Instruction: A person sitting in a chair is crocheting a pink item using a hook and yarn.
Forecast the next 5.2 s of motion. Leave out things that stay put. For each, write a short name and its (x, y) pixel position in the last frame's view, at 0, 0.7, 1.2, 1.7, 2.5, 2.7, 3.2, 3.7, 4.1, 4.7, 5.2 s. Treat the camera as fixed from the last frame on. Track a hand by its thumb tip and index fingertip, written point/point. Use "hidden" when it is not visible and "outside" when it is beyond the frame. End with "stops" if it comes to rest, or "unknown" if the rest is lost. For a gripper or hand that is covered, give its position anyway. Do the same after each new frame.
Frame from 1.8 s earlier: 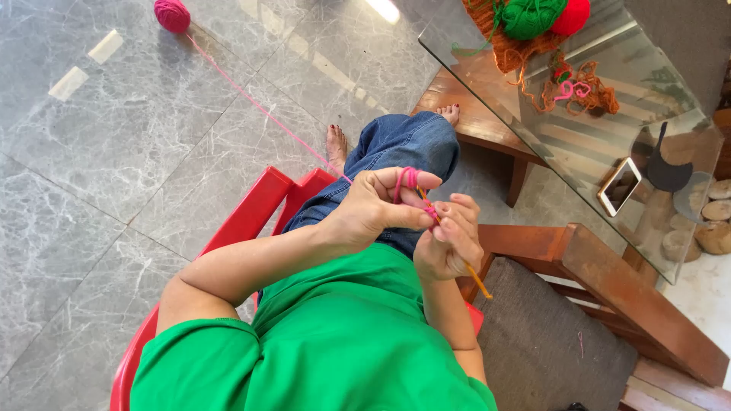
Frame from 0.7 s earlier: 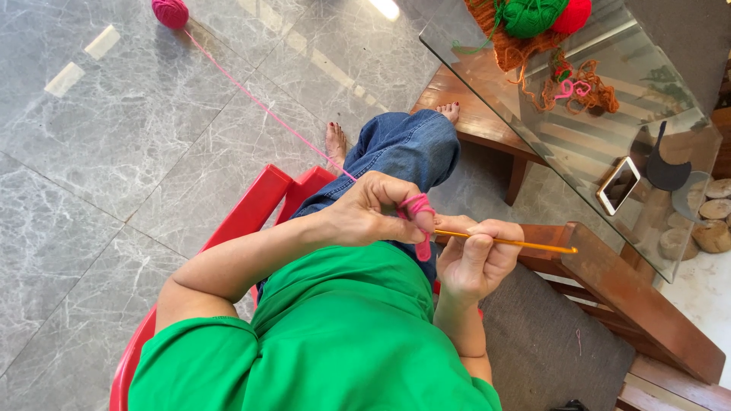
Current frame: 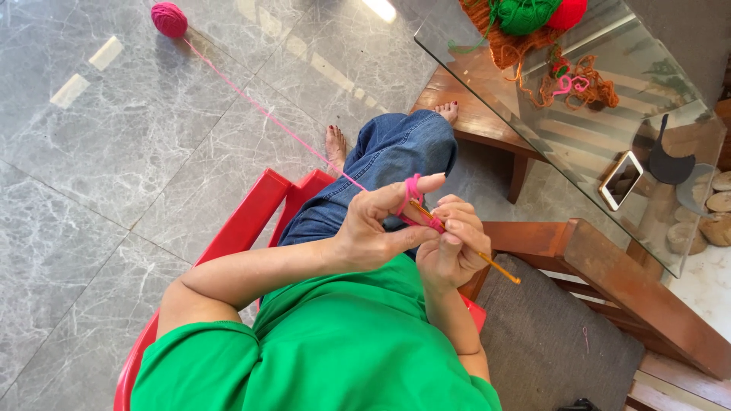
orange crochet hook: (465, 242) (436, 254) (484, 263) (497, 259) (485, 285) (477, 281) (485, 276) (454, 266) (452, 252) (464, 256) (470, 286)
pink crochet piece with yarn: (434, 224) (427, 225) (432, 228) (427, 238) (425, 241) (415, 238) (427, 227) stops
left hand: (441, 240)/(438, 178) (428, 230)/(412, 139) (429, 234)/(422, 139) (426, 239)/(435, 156) (425, 237)/(438, 161) (418, 238)/(437, 151) (425, 232)/(435, 159) (426, 240)/(421, 162) (428, 234)/(407, 135) (426, 233)/(410, 133) (424, 233)/(421, 150)
right hand: (454, 241)/(449, 231) (422, 235)/(428, 237) (467, 255)/(461, 239) (484, 253)/(471, 245) (473, 280)/(467, 262) (463, 277)/(459, 260) (467, 268)/(463, 252) (439, 265)/(443, 250) (437, 250)/(440, 237) (450, 257)/(449, 240) (457, 278)/(463, 263)

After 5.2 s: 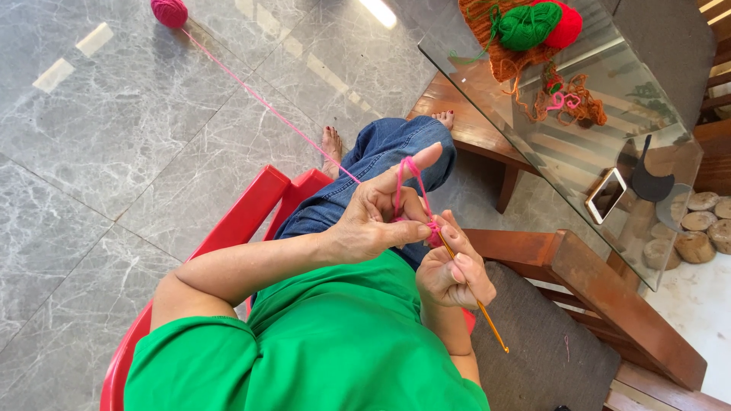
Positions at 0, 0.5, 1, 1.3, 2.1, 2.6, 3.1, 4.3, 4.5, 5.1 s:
orange crochet hook: (471, 289) (498, 280) (462, 229) (492, 220) (459, 253) (474, 242) (494, 221) (466, 254) (455, 260) (453, 261)
pink crochet piece with yarn: (434, 234) (415, 248) (424, 226) (460, 228) (431, 221) (442, 230) (438, 227) (426, 215) (424, 217) (428, 229)
left hand: (430, 235)/(431, 154) (422, 242)/(452, 189) (436, 232)/(444, 183) (437, 238)/(456, 193) (427, 218)/(431, 175) (442, 240)/(454, 175) (436, 225)/(450, 191) (412, 203)/(428, 181) (418, 206)/(429, 180) (424, 220)/(432, 181)
right hand: (459, 281)/(464, 267) (489, 278)/(476, 264) (459, 229)/(446, 226) (492, 216)/(478, 215) (441, 231)/(439, 224) (471, 240)/(464, 232) (489, 222)/(476, 223) (444, 229)/(444, 223) (440, 237)/(440, 227) (440, 249)/(441, 237)

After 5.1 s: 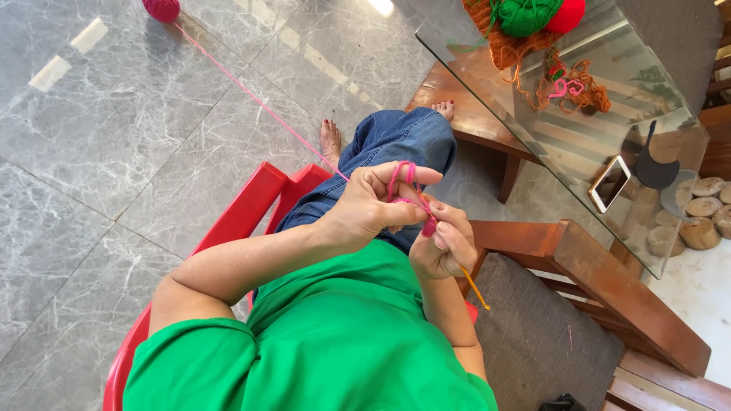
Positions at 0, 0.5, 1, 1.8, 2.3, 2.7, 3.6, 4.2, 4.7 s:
orange crochet hook: (456, 257) (488, 228) (498, 219) (490, 218) (464, 248) (460, 256) (497, 256) (500, 241) (470, 235)
pink crochet piece with yarn: (429, 225) (426, 231) (479, 244) (458, 243) (434, 223) (431, 224) (432, 239) (427, 254) (437, 224)
left hand: (426, 216)/(433, 176) (420, 214)/(424, 199) (423, 208)/(440, 177) (438, 263)/(419, 111) (439, 223)/(403, 119) (434, 221)/(409, 139) (432, 248)/(424, 128) (429, 250)/(455, 153) (436, 238)/(438, 157)
right hand: (442, 245)/(443, 232) (481, 225)/(467, 226) (503, 220)/(485, 221) (483, 224)/(465, 221) (449, 232)/(446, 231) (436, 234)/(435, 225) (487, 254)/(469, 244) (495, 243)/(475, 240) (458, 233)/(447, 225)

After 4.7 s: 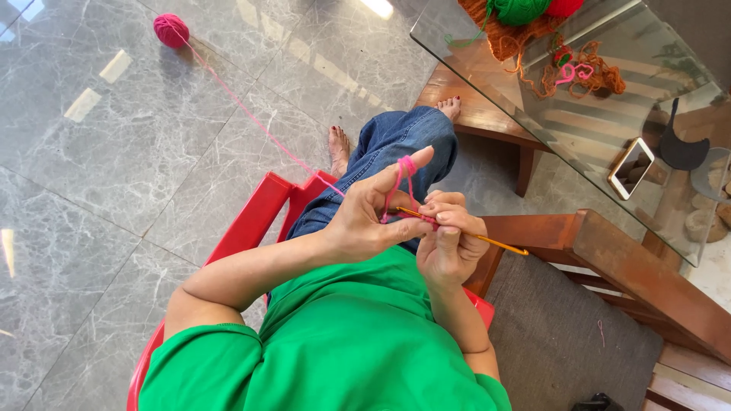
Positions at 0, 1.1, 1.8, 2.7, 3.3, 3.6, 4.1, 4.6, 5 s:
orange crochet hook: (463, 231) (484, 260) (485, 268) (478, 220) (451, 220) (482, 215) (508, 210) (471, 229) (440, 240)
pink crochet piece with yarn: (428, 221) (430, 228) (404, 249) (431, 229) (419, 204) (442, 216) (474, 238) (432, 217) (423, 215)
left hand: (428, 235)/(424, 155) (422, 236)/(415, 138) (407, 244)/(436, 162) (434, 235)/(443, 190) (420, 209)/(405, 152) (434, 221)/(445, 184) (407, 236)/(372, 234) (426, 222)/(398, 126) (419, 218)/(414, 145)
right hand: (450, 229)/(439, 222) (468, 257)/(461, 239) (468, 266)/(457, 252) (472, 219)/(458, 221) (449, 219)/(435, 212) (472, 212)/(461, 207) (513, 210)/(494, 216) (454, 218)/(453, 211) (424, 220)/(427, 229)

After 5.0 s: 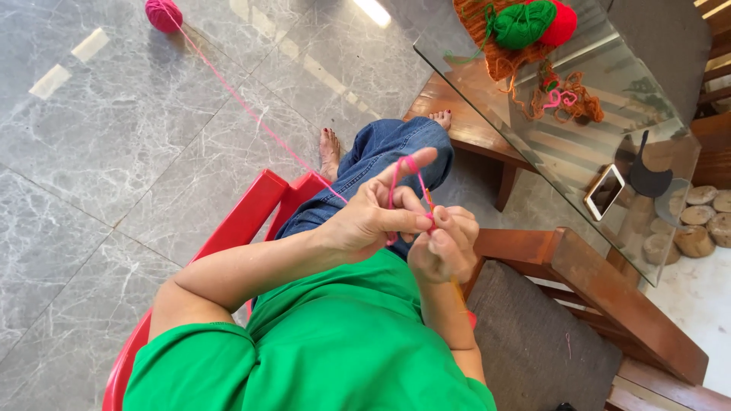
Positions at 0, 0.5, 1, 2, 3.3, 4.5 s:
orange crochet hook: (445, 249) (488, 221) (499, 235) (469, 226) (485, 247) (437, 255)
pink crochet piece with yarn: (431, 224) (433, 233) (429, 235) (443, 241) (444, 236) (431, 230)
left hand: (428, 227)/(425, 155) (429, 224)/(442, 189) (423, 218)/(440, 186) (432, 235)/(442, 171) (424, 200)/(427, 176) (436, 232)/(426, 148)
right hand: (430, 229)/(434, 238) (488, 220)/(471, 221) (488, 230)/(471, 227) (467, 224)/(454, 223) (475, 243)/(465, 235) (424, 231)/(428, 236)

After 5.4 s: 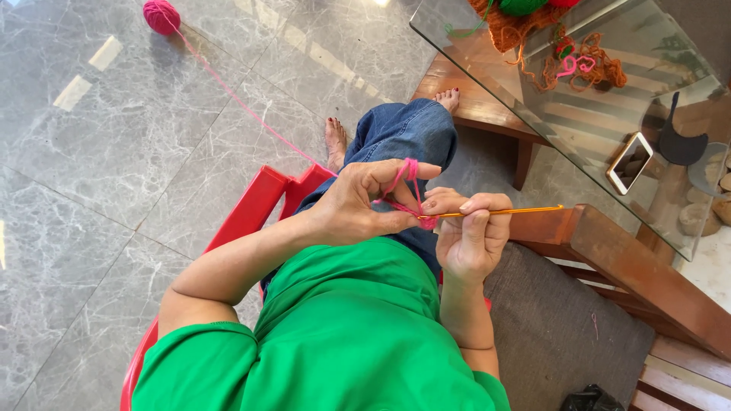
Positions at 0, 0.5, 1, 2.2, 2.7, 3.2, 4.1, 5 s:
orange crochet hook: (490, 212) (496, 235) (447, 254) (486, 230) (487, 201) (492, 219) (468, 217) (458, 243)
pink crochet piece with yarn: (427, 221) (425, 219) (418, 202) (412, 227) (469, 226) (476, 254) (425, 229) (430, 228)
left hand: (422, 225)/(439, 167) (418, 214)/(433, 170) (410, 192)/(414, 198) (412, 208)/(423, 171) (410, 205)/(415, 189) (392, 227)/(428, 145) (429, 243)/(431, 160) (431, 232)/(433, 160)
right hand: (487, 214)/(468, 214) (471, 233)/(458, 224) (421, 227)/(423, 219) (476, 227)/(462, 221) (494, 201)/(476, 203) (500, 222)/(479, 226) (461, 217)/(449, 213) (446, 247)/(442, 228)

